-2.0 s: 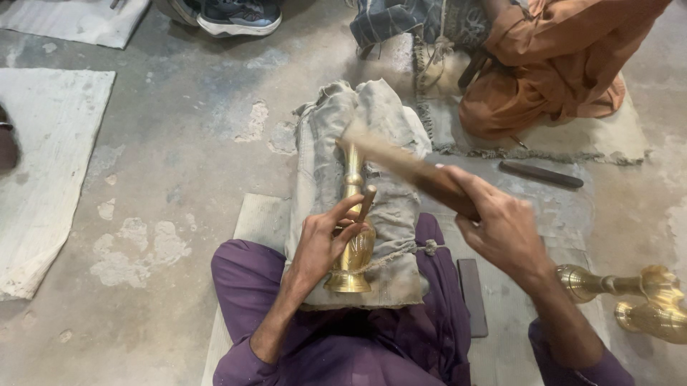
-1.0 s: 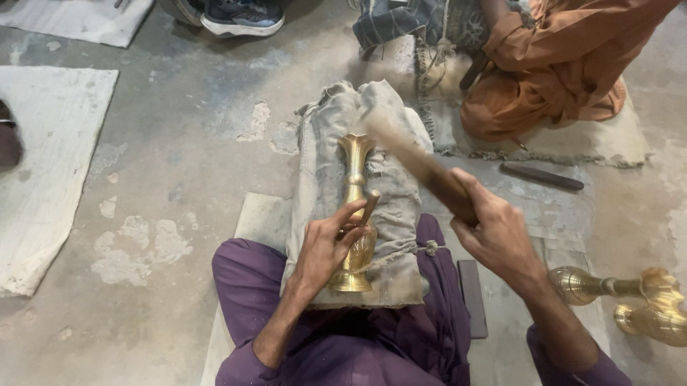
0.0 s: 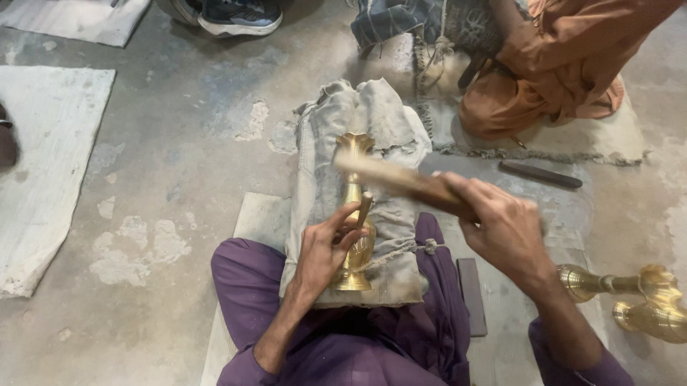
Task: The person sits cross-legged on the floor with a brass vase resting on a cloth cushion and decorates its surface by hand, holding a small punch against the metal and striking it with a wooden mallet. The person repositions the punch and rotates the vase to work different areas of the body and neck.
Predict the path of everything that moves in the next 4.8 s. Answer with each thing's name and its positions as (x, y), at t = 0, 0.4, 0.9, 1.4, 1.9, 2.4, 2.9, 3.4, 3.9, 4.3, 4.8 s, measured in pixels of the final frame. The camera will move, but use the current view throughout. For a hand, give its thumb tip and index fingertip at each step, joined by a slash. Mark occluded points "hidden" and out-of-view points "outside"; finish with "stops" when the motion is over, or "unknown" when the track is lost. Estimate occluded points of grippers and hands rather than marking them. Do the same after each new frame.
small metal punch: (364, 210) (362, 212) (300, 224) (315, 244) (325, 245) (347, 184) (380, 197) (388, 207) (383, 201) (376, 193) (373, 191)
flat wooden mallet: (425, 189) (428, 198) (426, 212) (388, 251) (395, 245) (465, 235) (464, 217) (467, 206) (476, 202) (460, 193) (460, 175)
left hand: (365, 233)/(361, 201) (363, 234)/(356, 202) (316, 234)/(297, 213) (333, 252)/(314, 235) (341, 256)/(327, 232) (352, 209)/(348, 177) (368, 219)/(382, 185) (372, 225)/(393, 198) (370, 217)/(389, 188) (369, 213)/(377, 178) (369, 213)/(371, 180)
right hand: (461, 207)/(446, 177) (461, 214)/(437, 195) (436, 250)/(436, 219) (372, 287)/(388, 264) (379, 295)/(386, 261) (400, 264)/(409, 257) (434, 256)/(445, 236) (463, 234)/(480, 198) (470, 233)/(486, 189) (477, 222)/(466, 173) (473, 207)/(470, 151)

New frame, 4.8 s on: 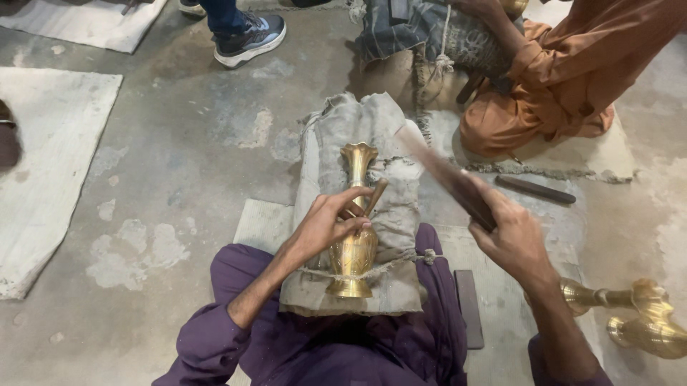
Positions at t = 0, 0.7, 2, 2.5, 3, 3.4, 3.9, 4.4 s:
small metal punch: (374, 200) (372, 203) (368, 210) (368, 211) (368, 213) stops
flat wooden mallet: (458, 188) (454, 184) (450, 199) (446, 190) (442, 187) (446, 201) (444, 196) (443, 194)
left hand: (369, 222)/(371, 190) (367, 223)/(371, 189) (363, 230)/(364, 199) (364, 232)/(365, 201) (364, 232)/(367, 203) stops
right hand: (471, 219)/(469, 164) (468, 220)/(465, 163) (469, 219)/(451, 175) (465, 220)/(457, 169) (462, 225)/(460, 168) (466, 223)/(450, 180) (459, 223)/(454, 173) (457, 232)/(456, 174)

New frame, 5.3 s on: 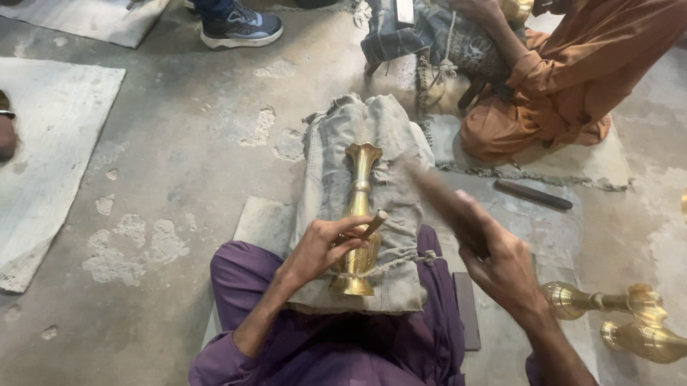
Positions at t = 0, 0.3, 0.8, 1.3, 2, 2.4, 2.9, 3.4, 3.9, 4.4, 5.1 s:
small metal punch: (371, 227) (368, 228) (371, 200) (388, 209) (390, 212) (384, 206) (377, 207) (377, 209) (372, 214) stops
flat wooden mallet: (453, 216) (438, 227) (464, 261) (466, 233) (466, 219) (450, 213) (441, 195) (446, 195) (448, 206) (447, 193) (452, 187)
left hand: (362, 244)/(373, 216) (359, 244)/(368, 217) (373, 221)/(373, 192) (377, 227)/(393, 198) (377, 230)/(393, 204) (373, 227)/(385, 196) (368, 227)/(376, 195) (368, 228)/(376, 198) (367, 234)/(373, 204) stops
right hand: (460, 241)/(464, 192) (468, 256)/(445, 212) (395, 281)/(406, 276) (438, 263)/(449, 247) (458, 252)/(468, 228) (468, 243)/(469, 215) (469, 223)/(465, 195) (470, 227)/(469, 199) (468, 230)/(463, 197) (462, 228)/(457, 188) (456, 227)/(462, 196)

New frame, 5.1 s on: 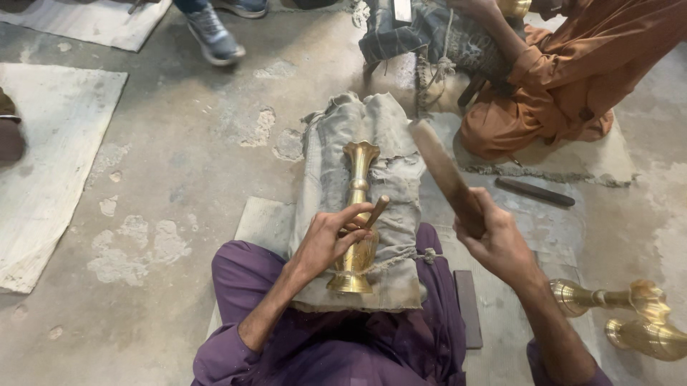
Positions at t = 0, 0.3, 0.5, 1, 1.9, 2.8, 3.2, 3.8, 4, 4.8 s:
small metal punch: (375, 214) (375, 217) (376, 216) (375, 221) (362, 203) (391, 213) (390, 211) (382, 207) (378, 207) (373, 209)
flat wooden mallet: (452, 184) (439, 213) (455, 194) (457, 193) (459, 229) (476, 229) (443, 224) (467, 202) (465, 189) (455, 187)
left hand: (367, 233)/(374, 206) (368, 235)/(375, 207) (368, 237)/(374, 206) (367, 240)/(374, 210) (359, 215)/(366, 195) (375, 230)/(393, 205) (374, 229)/(392, 204) (370, 225)/(382, 197) (368, 225)/(377, 196) (367, 229)/(371, 202)
right hand: (456, 225)/(462, 194) (464, 237)/(457, 205) (453, 230)/(459, 202) (453, 233)/(460, 208) (451, 258)/(458, 245) (448, 251)/(459, 242) (456, 253)/(462, 229) (458, 235)/(467, 208) (463, 230)/(469, 200) (462, 223)/(465, 193)

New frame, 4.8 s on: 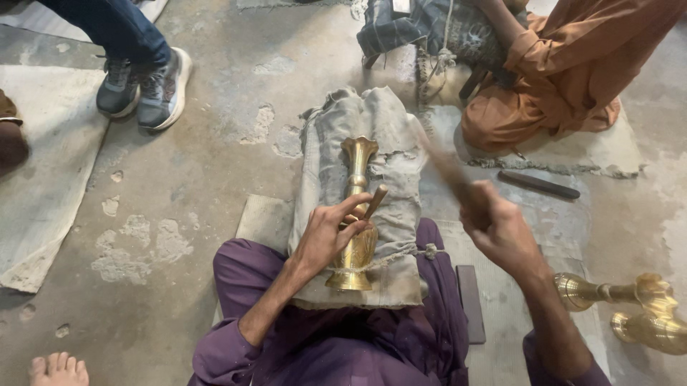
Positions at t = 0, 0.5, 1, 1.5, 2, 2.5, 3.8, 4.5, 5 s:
small metal punch: (374, 205) (371, 208) (373, 211) (375, 211) (377, 213) (378, 217) (311, 227) (324, 211) (363, 203)
flat wooden mallet: (456, 181) (452, 172) (447, 175) (454, 176) (459, 173) (466, 182) (341, 286) (459, 263) (428, 206)
left hand: (368, 225)/(372, 198) (368, 226)/(370, 198) (369, 229)/(372, 200) (370, 230)/(375, 202) (370, 232)/(374, 203) (369, 236)/(376, 206) (332, 233)/(311, 220) (338, 226)/(323, 202) (365, 227)/(362, 194)
right hand: (464, 218)/(467, 188) (454, 208)/(459, 184) (449, 213)/(450, 188) (447, 213)/(453, 190) (450, 215)/(456, 193) (451, 220)/(455, 196) (380, 301)/(370, 274) (411, 273)/(421, 266) (423, 257)/(434, 223)

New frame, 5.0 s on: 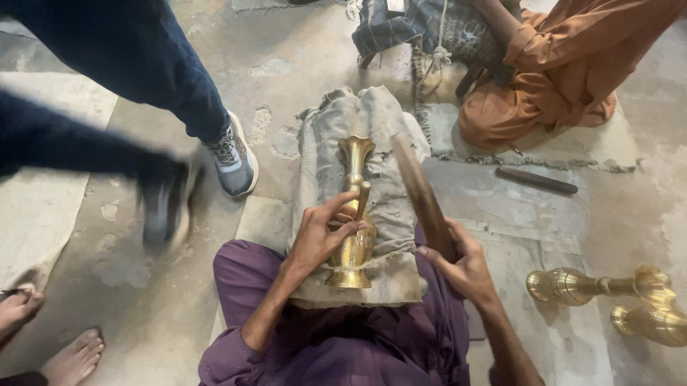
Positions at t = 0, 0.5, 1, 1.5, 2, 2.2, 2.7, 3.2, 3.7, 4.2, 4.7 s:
small metal punch: (362, 203) (363, 202) (365, 207) (367, 207) (367, 208) (369, 210) (370, 211) (371, 215) (375, 219) (382, 231) (392, 258)
flat wooden mallet: (426, 204) (428, 230) (451, 196) (456, 189) (451, 180) (448, 192) (454, 192) (455, 200) (453, 211) (472, 242) (493, 304)
left hand: (364, 226)/(361, 193) (363, 224)/(361, 191) (363, 226)/(364, 195) (365, 227)/(365, 196) (366, 229)/(368, 199) (367, 230)/(368, 200) (366, 231)/(368, 200) (365, 235)/(370, 204) (367, 240)/(374, 206) (372, 247)/(389, 220) (363, 254)/(399, 249)
right hand: (423, 254)/(432, 221) (435, 251)/(425, 211) (473, 221)/(461, 175) (472, 215)/(466, 165) (464, 215)/(464, 164) (473, 221)/(460, 174) (466, 219)/(465, 171) (476, 227)/(469, 182) (473, 238)/(467, 194) (470, 259)/(483, 228) (471, 277)/(491, 273)

